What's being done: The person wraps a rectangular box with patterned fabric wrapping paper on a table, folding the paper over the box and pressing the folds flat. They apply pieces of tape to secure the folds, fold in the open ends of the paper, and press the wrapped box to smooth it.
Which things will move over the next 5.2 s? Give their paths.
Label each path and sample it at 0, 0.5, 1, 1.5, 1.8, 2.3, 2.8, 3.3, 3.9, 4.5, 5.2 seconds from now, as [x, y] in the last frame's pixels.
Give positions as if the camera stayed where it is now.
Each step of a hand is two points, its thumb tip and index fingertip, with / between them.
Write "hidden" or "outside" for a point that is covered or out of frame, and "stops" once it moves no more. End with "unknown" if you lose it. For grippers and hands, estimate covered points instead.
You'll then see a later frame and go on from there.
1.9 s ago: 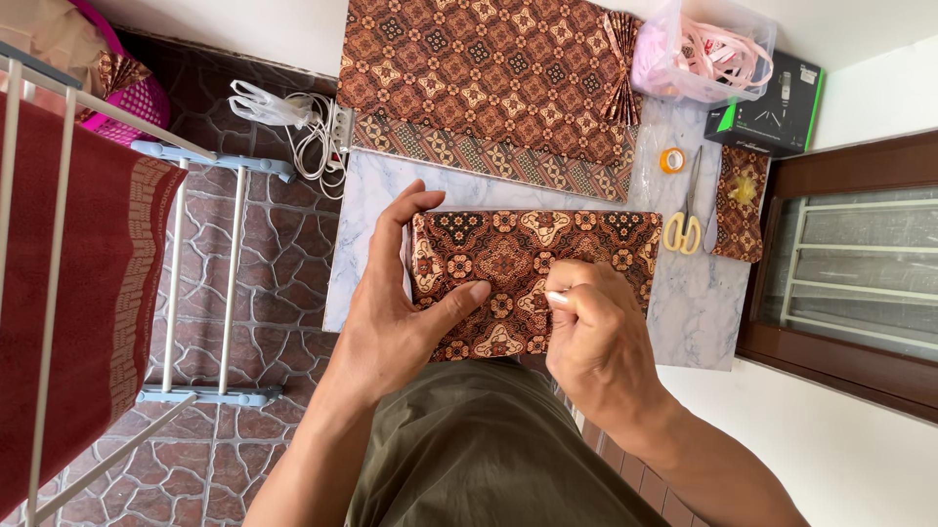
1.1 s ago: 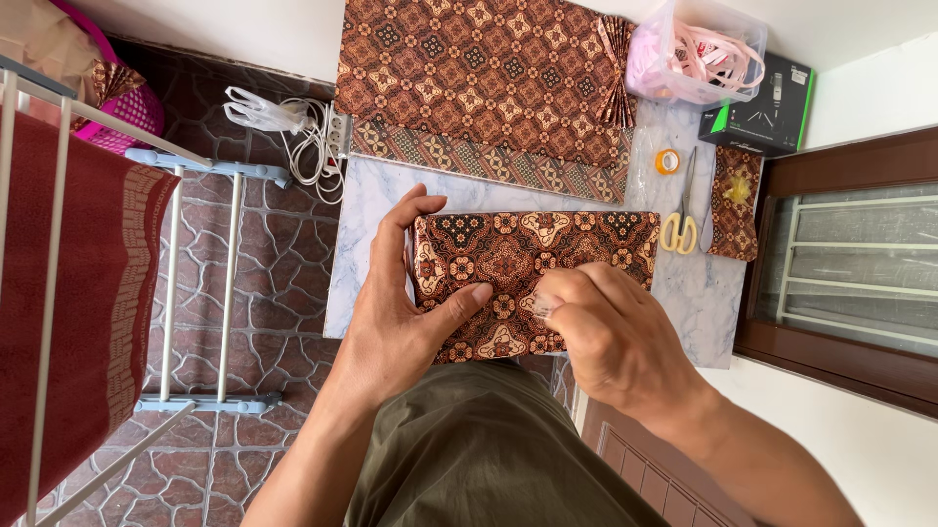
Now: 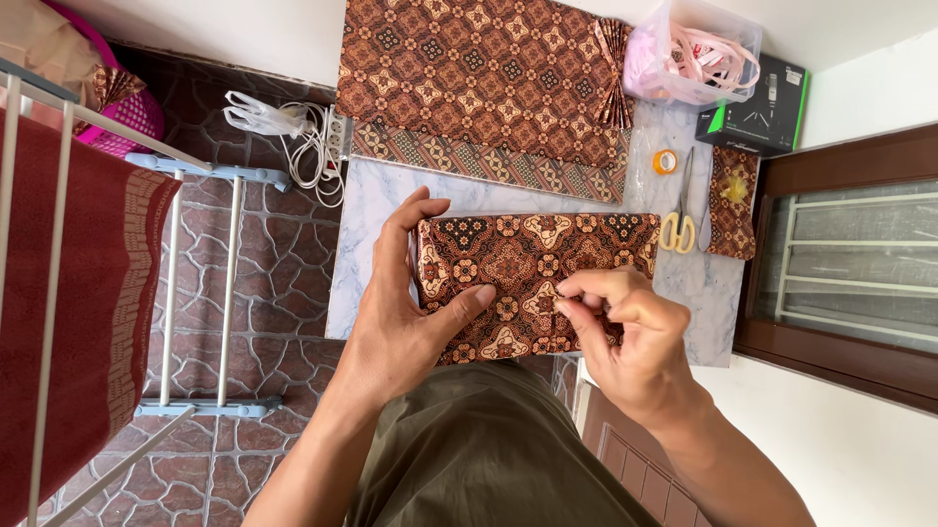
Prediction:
box wrapped in brown batik paper: [535, 285] [536, 284] [540, 293] [543, 295] [542, 294] [544, 294] [547, 295] [536, 280] [519, 270] stops
small piece of clear tape: [547, 307] [552, 306] [563, 317] hidden hidden hidden hidden hidden [631, 350] [728, 372] [763, 396]
thin strip of tape: hidden hidden hidden hidden hidden hidden hidden [592, 370] [617, 422] [701, 418] [726, 458]
right hand: [562, 303]/[617, 310] [566, 290]/[568, 306] [578, 299]/[578, 315] [569, 314]/[583, 334] [571, 320]/[587, 339] [574, 332]/[589, 356] [570, 340]/[598, 370] [609, 369]/[661, 361] [640, 411]/[645, 373] [738, 433]/[738, 396] [740, 454]/[764, 422]

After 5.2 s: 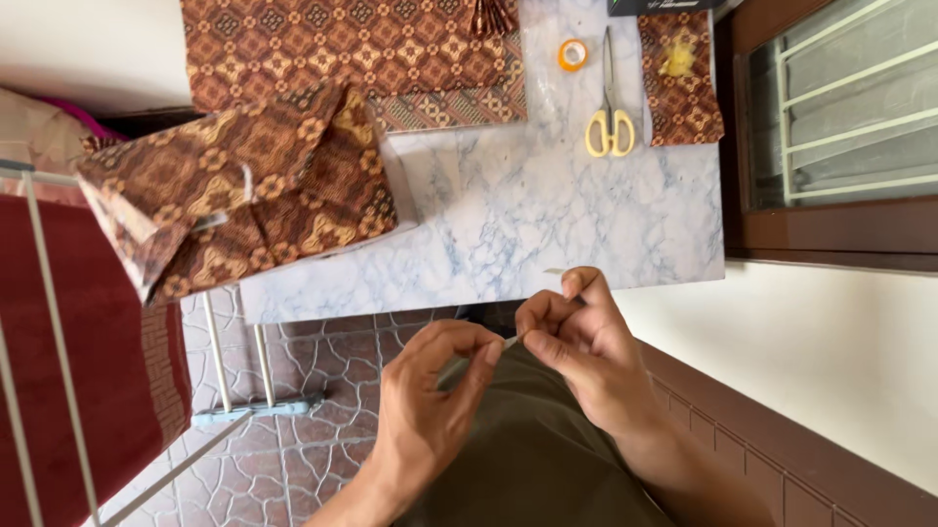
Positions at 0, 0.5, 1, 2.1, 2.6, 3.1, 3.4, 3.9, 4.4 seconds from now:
small piece of clear tape: [555, 271] [539, 371] [625, 311] outside hidden hidden hidden hidden hidden
thin strip of tape: [510, 343] [481, 441] [575, 362] hidden hidden hidden hidden hidden hidden
left hand: [493, 350]/[487, 343] [468, 433]/[461, 425] [566, 367]/[560, 359] [700, 116]/[692, 108] [664, 116]/[657, 111] [673, 110]/[665, 107] [704, 84]/[701, 90] [666, 134]/[658, 136] [450, 179]/[463, 188]
right hand: [536, 338]/[563, 300] [480, 451]/[532, 411] [576, 376]/[625, 334] [717, 6]/outside [701, 17]/outside [744, 17]/[753, 8] [766, 101]/[754, 101] [678, 158]/[657, 150] [526, 202]/[490, 173]

